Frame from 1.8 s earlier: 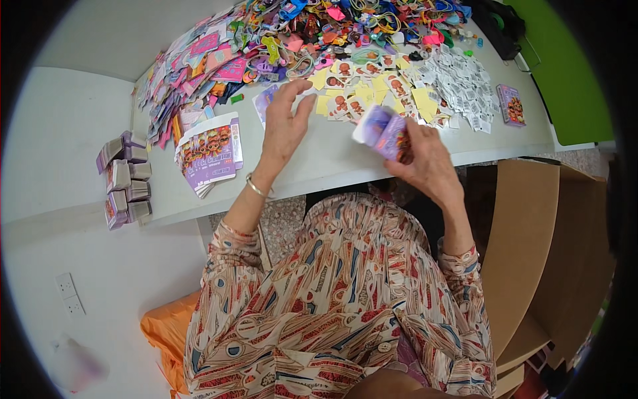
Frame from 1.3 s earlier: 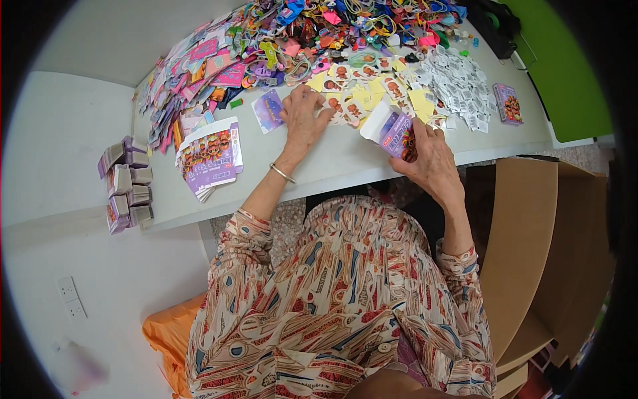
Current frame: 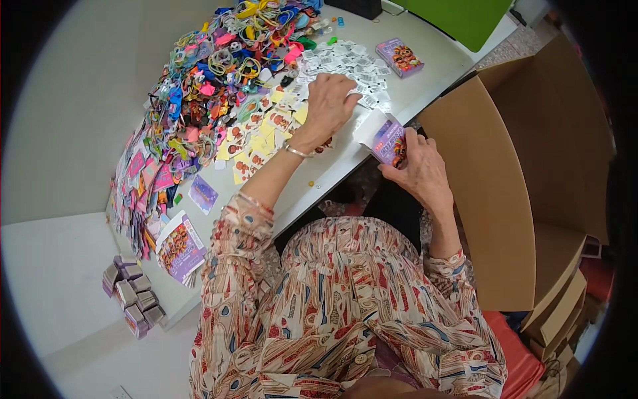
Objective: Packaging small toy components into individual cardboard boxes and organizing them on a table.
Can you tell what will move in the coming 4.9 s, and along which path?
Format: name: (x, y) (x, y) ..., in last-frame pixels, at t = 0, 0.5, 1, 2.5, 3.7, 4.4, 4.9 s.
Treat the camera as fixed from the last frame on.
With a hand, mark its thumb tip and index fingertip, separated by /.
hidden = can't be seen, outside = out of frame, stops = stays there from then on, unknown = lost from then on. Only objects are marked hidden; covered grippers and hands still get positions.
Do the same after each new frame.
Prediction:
purple printed toy box: (390, 143) (393, 145) (393, 144) (330, 137) (316, 132) (332, 132) (338, 127)
pale green hair tie with charm: hidden hidden hidden hidden (272, 88) (294, 73) (292, 72)
black hair tie with charm: hidden hidden hidden hidden (279, 101) (247, 114) (247, 114)
left hand: (356, 96)/(355, 87) (354, 79)/(349, 74) (353, 76)/(346, 76) (245, 110)/(243, 106) (262, 98)/(264, 88) (287, 77)/(290, 73) (284, 82)/(286, 73)
right hand: (388, 168)/(407, 139) (390, 170)/(411, 143) (390, 168)/(410, 145) (331, 164)/(350, 132) (322, 156)/(338, 127) (337, 155)/(355, 128) (340, 150)/(360, 126)

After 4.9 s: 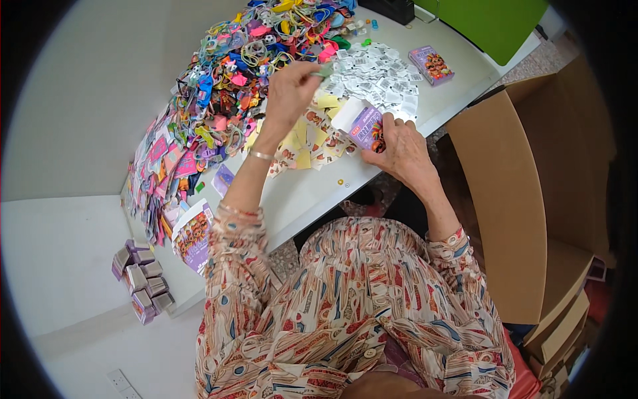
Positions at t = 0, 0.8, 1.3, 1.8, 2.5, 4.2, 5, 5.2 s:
purple printed toy box: (367, 129) (359, 138) (366, 138) (361, 135) (351, 133) (347, 148) (345, 156) (349, 147)
pale green hair tie with charm: (325, 70) (361, 119) (362, 118) hidden hidden hidden hidden hidden
left hand: (316, 79)/(318, 71) (346, 118)/(345, 111) (359, 128)/(359, 103) (345, 124)/(347, 110) (352, 134)/(351, 117) (341, 137)/(344, 128) (336, 149)/(340, 134) (338, 148)/(339, 137)
right hand: (368, 151)/(389, 129) (362, 158)/(383, 130) (362, 154)/(382, 129) (356, 155)/(378, 129) (346, 151)/(372, 101) (346, 163)/(356, 111) (340, 167)/(346, 119) (345, 161)/(352, 118)

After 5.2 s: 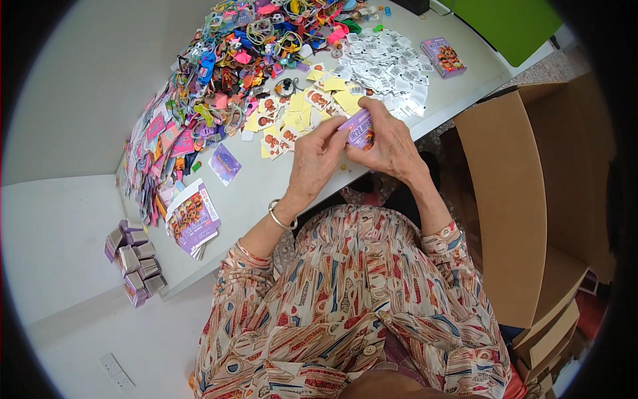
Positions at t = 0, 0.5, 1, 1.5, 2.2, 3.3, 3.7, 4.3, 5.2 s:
purple printed toy box: (360, 132) (400, 78) (445, 51) stops
purple printed toy box: (193, 216) (193, 216) (193, 216) (193, 216) (194, 215) (262, 177) (288, 187) (292, 187) (297, 189)
left hand: (345, 132)/(346, 122) (336, 128)/(322, 103) (286, 173)/(282, 157) (211, 210)/(187, 210) (208, 210)/(191, 215) (262, 180)/(246, 160) (283, 191)/(282, 169) (296, 197)/(287, 162) (283, 174)/(286, 164)
right hand: (351, 147)/(361, 103) (382, 97)/(403, 59) (436, 54)/(449, 37) (378, 80)/(396, 45) (263, 224)/(255, 194) (276, 195)/(282, 154) (295, 200)/(290, 175) (300, 203)/(294, 176) (306, 205)/(310, 176)

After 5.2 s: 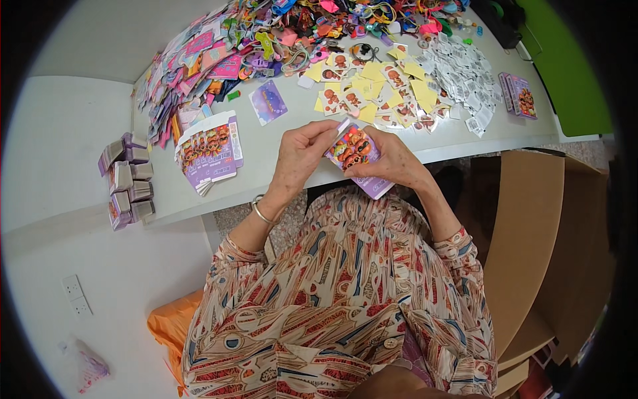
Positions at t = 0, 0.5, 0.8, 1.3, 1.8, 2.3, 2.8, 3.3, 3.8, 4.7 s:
purple printed toy box: (357, 155) (365, 157) (361, 150) (389, 125) (379, 137) (367, 134) (358, 139) (384, 128) (389, 128) (393, 125)
shiny purple card: (267, 102) (267, 102) (267, 102) (267, 102) (273, 99) (284, 91) (338, 124) hidden hidden hidden
left hand: (336, 134)/(342, 125) (339, 154)/(345, 126) (332, 138)/(333, 119) (347, 132)/(355, 124) (274, 106)/(256, 86) (267, 84)/(260, 90) (321, 123)/(318, 124) (329, 62)/(324, 60) (340, 61)/(337, 51) (343, 59)/(339, 58)
right hand: (348, 174)/(358, 147) (350, 170)/(362, 147) (365, 159)/(370, 124) (371, 149)/(395, 110) (377, 156)/(396, 113) (369, 158)/(386, 123) (362, 162)/(380, 127) (383, 155)/(407, 116) (387, 154)/(411, 115) (390, 150)/(416, 121)

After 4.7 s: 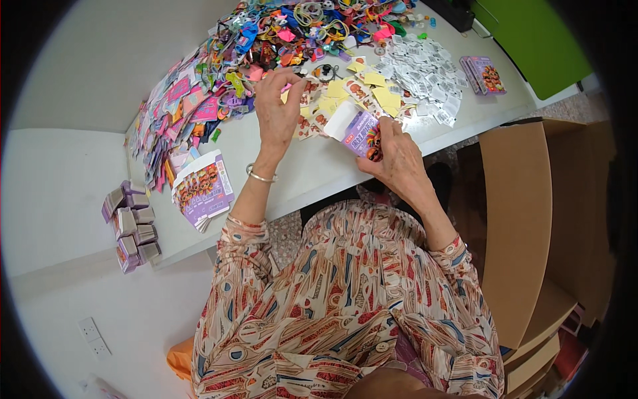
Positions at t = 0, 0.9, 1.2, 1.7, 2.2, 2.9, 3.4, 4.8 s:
purple printed toy box: (364, 135) (419, 146) (463, 167) (465, 167) (439, 131) (416, 115) (412, 120) (395, 118)
left hand: (305, 83)/(301, 83) (413, 128)/(414, 120) (444, 123)/(438, 111) (437, 113)/(436, 110) (395, 72)/(393, 70) (396, 79)/(398, 79) (402, 100)/(402, 95) (340, 55)/(343, 53)
right hand: (365, 158)/(385, 125) (413, 170)/(440, 146) (448, 180)/(478, 164) (451, 181)/(479, 170) (433, 150)/(457, 135) (411, 137)/(435, 118) (408, 138)/(431, 119) (392, 138)/(416, 117)

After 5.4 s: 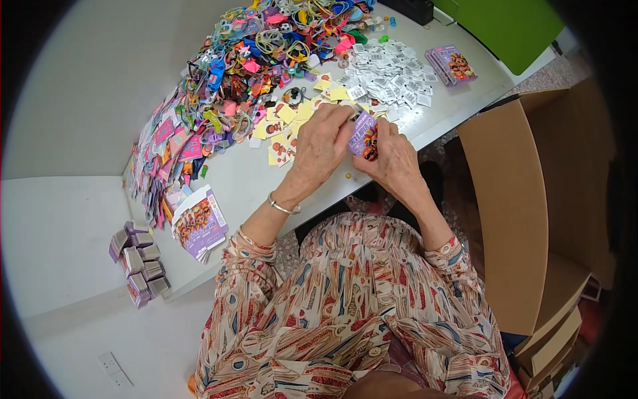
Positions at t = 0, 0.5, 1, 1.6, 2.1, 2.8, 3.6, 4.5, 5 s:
purple printed toy box: (365, 137) (365, 136) (362, 137) (366, 131) (365, 146) (363, 152) (361, 153) (443, 61) (386, 87)
left hand: (349, 124)/(349, 110) (349, 123)/(351, 113) (347, 124)/(349, 107) (348, 138)/(338, 110) (353, 145)/(353, 130) (353, 140)/(357, 131) (350, 160)/(352, 131) (296, 190)/(284, 165) (216, 212)/(197, 208)
right hand: (360, 157)/(379, 126) (361, 157)/(381, 124) (359, 157)/(379, 121) (355, 150)/(388, 107) (358, 161)/(372, 116) (355, 169)/(373, 115) (357, 168)/(366, 119) (435, 57)/(455, 41) (382, 150)/(354, 106)

